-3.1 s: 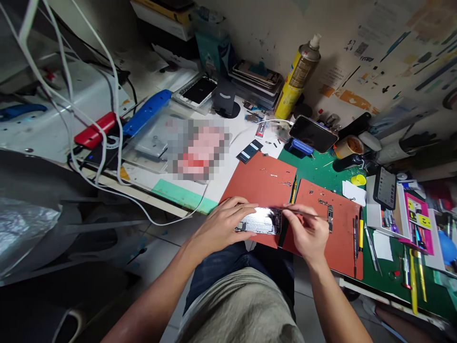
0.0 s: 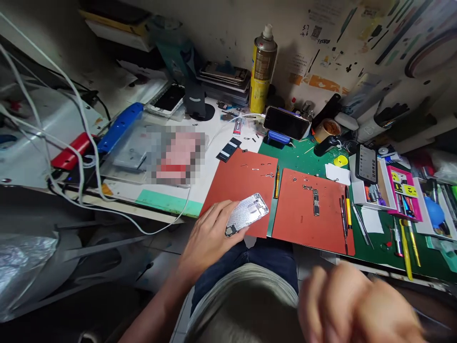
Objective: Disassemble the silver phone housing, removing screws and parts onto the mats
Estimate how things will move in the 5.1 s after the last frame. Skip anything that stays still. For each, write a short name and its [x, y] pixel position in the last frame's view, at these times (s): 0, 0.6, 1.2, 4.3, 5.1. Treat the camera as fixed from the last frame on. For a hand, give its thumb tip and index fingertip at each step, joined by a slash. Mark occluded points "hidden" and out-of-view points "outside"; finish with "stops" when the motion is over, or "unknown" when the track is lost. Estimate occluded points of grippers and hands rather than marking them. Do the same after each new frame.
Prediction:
silver phone housing: [247, 213] [254, 222] [251, 238] [243, 209] [243, 209]
silver screwdriver with red cap: [396, 236] [396, 236] [396, 236] [396, 236] [406, 234]
left hand: [242, 224]/[241, 204] [250, 237]/[238, 213] [238, 223]/[243, 236] unknown

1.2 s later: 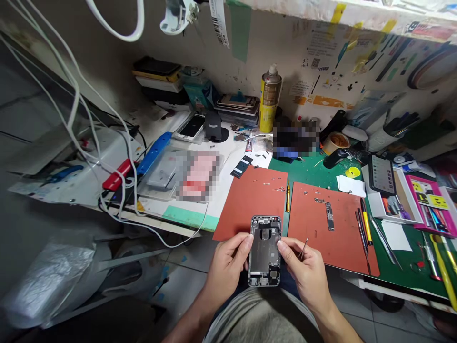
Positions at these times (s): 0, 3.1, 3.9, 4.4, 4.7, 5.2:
silver phone housing: [265, 252] [257, 223] stops
metal tweezers: [303, 250] hidden hidden hidden hidden [347, 235]
silver screwdriver with red cap: [430, 257] [430, 257] [441, 251] [379, 239] [334, 230] [274, 196]
right hand: [279, 244]/[272, 247] [336, 221]/[331, 229] [449, 265]/[444, 264] unknown

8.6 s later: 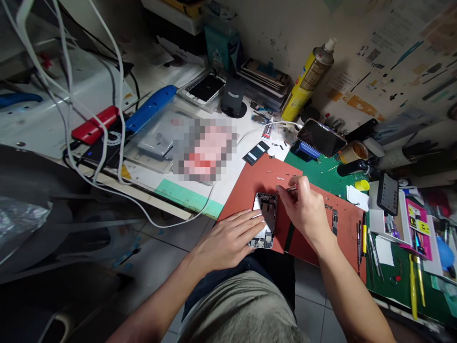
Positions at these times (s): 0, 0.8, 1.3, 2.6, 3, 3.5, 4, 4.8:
silver screwdriver with red cap: [288, 189] [288, 190] [289, 190] [292, 191] [307, 200] [299, 200] [304, 211] [320, 234]
left hand: [252, 243]/[268, 226] [254, 242]/[267, 226] [254, 244]/[266, 227] [259, 249]/[269, 228] [258, 222]/[267, 214] [265, 212]/[269, 197] [272, 212]/[274, 215] [270, 185]/[272, 187]
right hand: [283, 188]/[287, 187] [284, 191]/[286, 190] [284, 191]/[285, 190] [286, 195]/[290, 186] [303, 199]/[313, 198] [295, 199]/[304, 196] [303, 210]/[313, 207] [321, 233]/[332, 235]

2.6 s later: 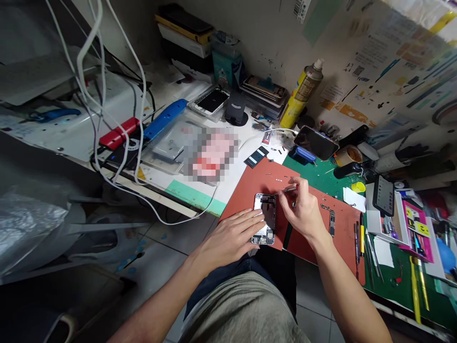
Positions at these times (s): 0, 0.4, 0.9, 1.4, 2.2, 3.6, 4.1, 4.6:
silver screwdriver with red cap: [288, 190] [302, 198] [295, 198] [299, 208] [316, 231] [317, 243] [322, 243] [318, 230]
left hand: [259, 245]/[268, 225] [257, 218]/[265, 211] [264, 210]/[267, 196] [270, 209]/[272, 212] [269, 185]/[271, 188] [308, 205]/[303, 209] [307, 204]/[305, 208] [265, 210]/[271, 210]
right hand: [283, 193]/[286, 185] [298, 196]/[308, 196] [291, 197]/[299, 194] [298, 206]/[308, 205] [316, 230]/[327, 232] [318, 242]/[325, 244] [321, 240]/[329, 242] [318, 230]/[329, 230]

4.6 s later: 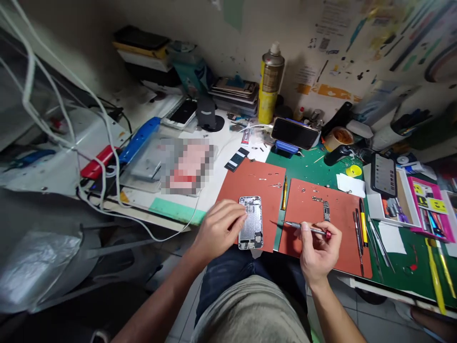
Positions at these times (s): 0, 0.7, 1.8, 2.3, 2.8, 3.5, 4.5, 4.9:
silver screwdriver with red cap: [303, 228] [263, 197] [259, 196] [256, 195] [255, 195] [254, 195] [257, 196] [279, 199]
left hand: [243, 215]/[250, 215] [242, 227]/[246, 230] [242, 227]/[246, 230] [243, 228]/[245, 231] [242, 228]/[244, 231] [242, 227]/[243, 232] [242, 227]/[245, 231] [242, 226]/[247, 229]
right hand: [303, 228]/[315, 227] [263, 197]/[266, 194] [259, 198]/[261, 192] [255, 195]/[257, 197] [253, 196]/[256, 197] [252, 197]/[253, 197] [254, 198]/[254, 195] [276, 197]/[287, 196]

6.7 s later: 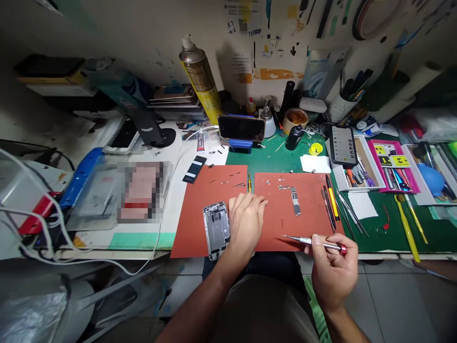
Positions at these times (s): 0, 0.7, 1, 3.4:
silver screwdriver with red cap: [316, 243] [322, 244] [323, 247] [394, 219]
left hand: [265, 201]/[265, 202] [260, 208]/[269, 196] [274, 216]/[284, 202] [202, 271]/[215, 273]
right hand: [314, 237]/[329, 241] [319, 238]/[334, 242] [321, 240]/[337, 246] [405, 221]/[398, 223]

